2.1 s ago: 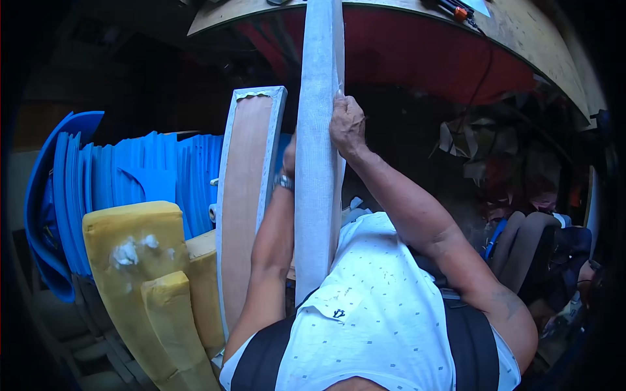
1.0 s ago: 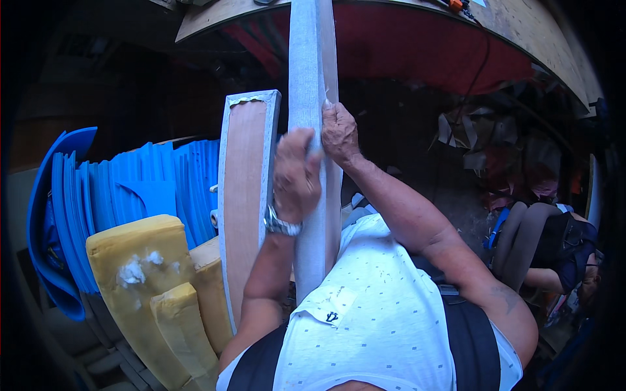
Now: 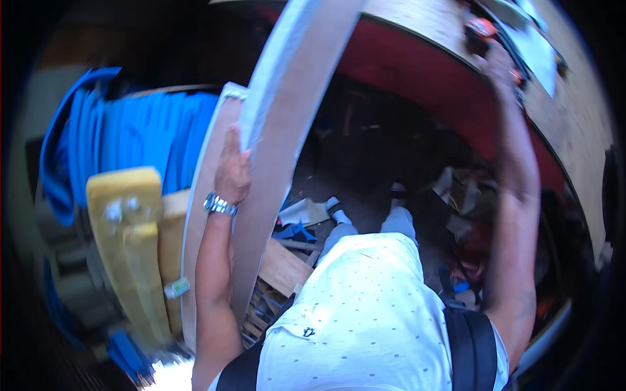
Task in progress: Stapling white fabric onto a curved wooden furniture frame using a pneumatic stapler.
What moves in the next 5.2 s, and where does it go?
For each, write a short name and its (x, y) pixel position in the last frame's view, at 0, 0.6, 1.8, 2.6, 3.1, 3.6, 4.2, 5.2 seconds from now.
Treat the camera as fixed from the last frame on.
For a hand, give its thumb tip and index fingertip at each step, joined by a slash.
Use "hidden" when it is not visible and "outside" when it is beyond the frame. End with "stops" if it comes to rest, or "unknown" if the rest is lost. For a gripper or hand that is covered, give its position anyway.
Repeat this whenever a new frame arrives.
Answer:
long curved wooden panel covered in white fabric: (274, 137) (236, 138) (234, 216) (266, 151) (235, 213) (203, 255) (205, 233) (189, 222)
orange and black pneumatic stapler: (494, 49) (442, 71) (268, 197) (490, 75) (506, 59) stops
left hand: (245, 152)/(233, 126) (223, 143)/(212, 116) (228, 203)/(205, 177) (230, 215)/(210, 195) (200, 225)/(205, 203) (176, 266)/(194, 237) (192, 245)/(214, 236) (193, 261)/(184, 240)
right hand: (477, 53)/(488, 43) (435, 93)/(432, 82) (250, 247)/(259, 230) (502, 104)/(497, 81) (294, 191)/(292, 186) (210, 249)/(223, 240) (201, 237)/(210, 224) (201, 219)/(208, 211)

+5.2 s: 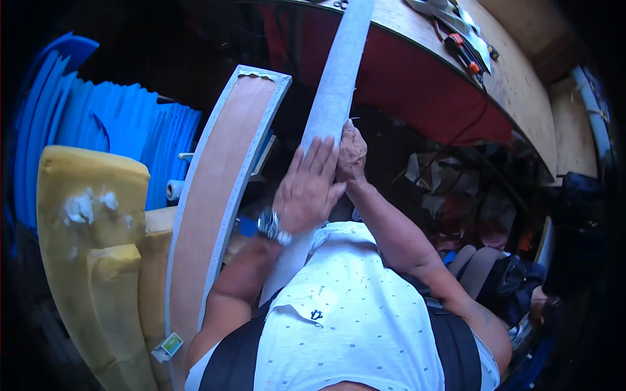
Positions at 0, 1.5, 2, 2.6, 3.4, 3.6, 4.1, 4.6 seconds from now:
long curved wooden panel covered in white fabric: (325, 132) (391, 91) (384, 91) (389, 120) (379, 138) (376, 143) (389, 157) (368, 110)
orange and black pneumatic stapler: (464, 53) (464, 53) (466, 48) (416, 132) (405, 144) (400, 160) (418, 172) (463, 62)
left hand: (338, 188)/(335, 147) (382, 110)/(375, 78) (377, 109)/(370, 78) (380, 133)/(380, 99) (369, 145)/(374, 104) (369, 157)/(371, 113) (391, 181)/(373, 135) (365, 149)/(335, 129)
right hand: (349, 123)/(335, 127) (469, 59)/(477, 50) (474, 57)/(475, 50) (438, 150)/(431, 141) (422, 167)/(414, 155) (415, 183)/(409, 169) (429, 193)/(425, 176) (472, 80)/(466, 63)

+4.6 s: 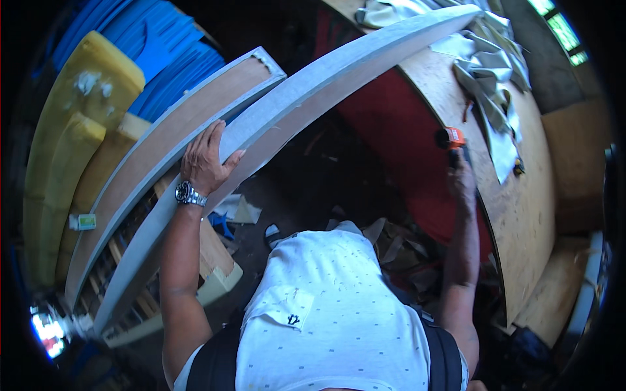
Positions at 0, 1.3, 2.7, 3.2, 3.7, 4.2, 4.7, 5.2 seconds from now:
long curved wooden panel covered in white fabric: (266, 122) (257, 113) (271, 143) (294, 118) (303, 105) (306, 124) (306, 145) (299, 141)
orange and black pneumatic stapler: (454, 147) (487, 165) stops
left hand: (239, 152)/(221, 121) (165, 218)/(148, 176) (208, 168)/(224, 178) (232, 92)/(246, 118) (237, 93)/(241, 116) (277, 107)/(268, 124) (296, 122)/(291, 138) (288, 109)/(285, 133)
right hand: (452, 170)/(458, 150) (251, 151)/(240, 154) (259, 191)/(272, 183) (315, 180)/(309, 179) (295, 168)/(300, 159) (317, 160)/(288, 153) (337, 141)/(316, 126) (287, 138)/(328, 133)

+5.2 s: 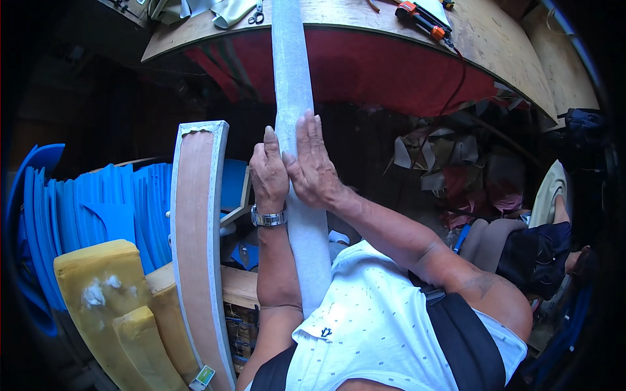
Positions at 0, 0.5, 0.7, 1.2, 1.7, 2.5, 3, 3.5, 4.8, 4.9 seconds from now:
long curved wooden panel covered in white fabric: (297, 147) (299, 146) (294, 145) (279, 147) (280, 161) (285, 165) (298, 111) (297, 94) (305, 153) (295, 155)
orange and black pneumatic stapler: (423, 21) (423, 21) (423, 21) (423, 21) (423, 21) (423, 21) (423, 21) (442, 20) (326, 67) (310, 71)
left hand: (262, 132)/(278, 153) (273, 118)/(279, 144) (268, 121)/(280, 136) (249, 135)/(264, 131) (250, 135)/(261, 147) (253, 119)/(267, 121) (276, 109)/(277, 100) (290, 95)/(289, 97) (312, 100)/(305, 107) (304, 103)/(297, 110)
right hand: (287, 154)/(310, 116) (316, 88)/(297, 85) (293, 116)/(311, 88) (250, 179)/(258, 134) (254, 129)/(261, 89) (281, 108)/(270, 88) (291, 135)/(274, 109) (404, 15)/(410, 3) (315, 69)/(360, 63) (293, 80)/(344, 68)

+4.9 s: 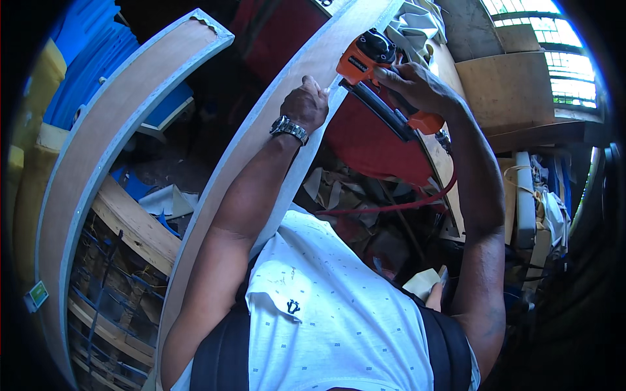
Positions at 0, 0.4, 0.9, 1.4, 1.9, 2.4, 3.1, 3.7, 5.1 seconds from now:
long curved wooden panel covered in white fabric: (279, 119) (276, 122) (268, 125) (295, 139) (332, 140) (275, 140) (272, 135) (272, 120) (274, 126)
orange and black pneumatic stapler: (381, 80) (363, 87) (346, 94) (392, 104) (375, 134) (346, 125) (343, 105) (344, 66) (289, 77)
left hand: (325, 91)/(313, 91) (317, 94)/(307, 93) (301, 104)/(294, 88) (324, 117)/(290, 113) (336, 131)/(314, 140) (296, 99)/(284, 108) (278, 90)/(274, 105) (274, 84)/(270, 98) (277, 107)/(265, 100)
right hand: (376, 75)/(390, 97) (353, 80)/(370, 96) (330, 91)/(359, 104) (380, 99)/(380, 108) (348, 126)/(346, 131) (320, 108)/(322, 126) (307, 91)/(326, 113) (315, 48)/(343, 66) (249, 77)/(314, 88)

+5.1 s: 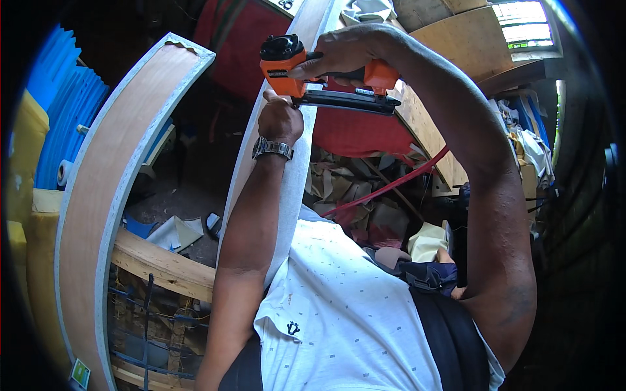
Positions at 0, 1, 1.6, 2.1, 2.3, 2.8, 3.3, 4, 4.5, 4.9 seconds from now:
long curved wooden panel covered in white fabric: (289, 122) (310, 80) (300, 109) (291, 128) (265, 132) (277, 134) (289, 145) (291, 156) (280, 160) (274, 161)
orange and black pneumatic stapler: (318, 74) (389, 72) (399, 92) (399, 92) (399, 92) (399, 92) (399, 92) (399, 92) (399, 92) hidden
left hand: (289, 104)/(273, 101) (298, 71)/(286, 90) (290, 75)/(273, 88) (278, 106)/(252, 130) (276, 112)/(255, 136) (283, 110)/(279, 131) (291, 106)/(281, 124) (285, 110)/(277, 126) (270, 109)/(270, 116) (274, 116)/(269, 112)
right hand: (288, 78)/(338, 81) (385, 79)/(380, 68) (303, 114)/(317, 86) (283, 146)/(262, 151) (279, 136)/(255, 143) (298, 126)/(276, 124) (323, 111)/(306, 100) (325, 137)/(313, 115) (282, 134)/(300, 100) (289, 75)/(301, 55)

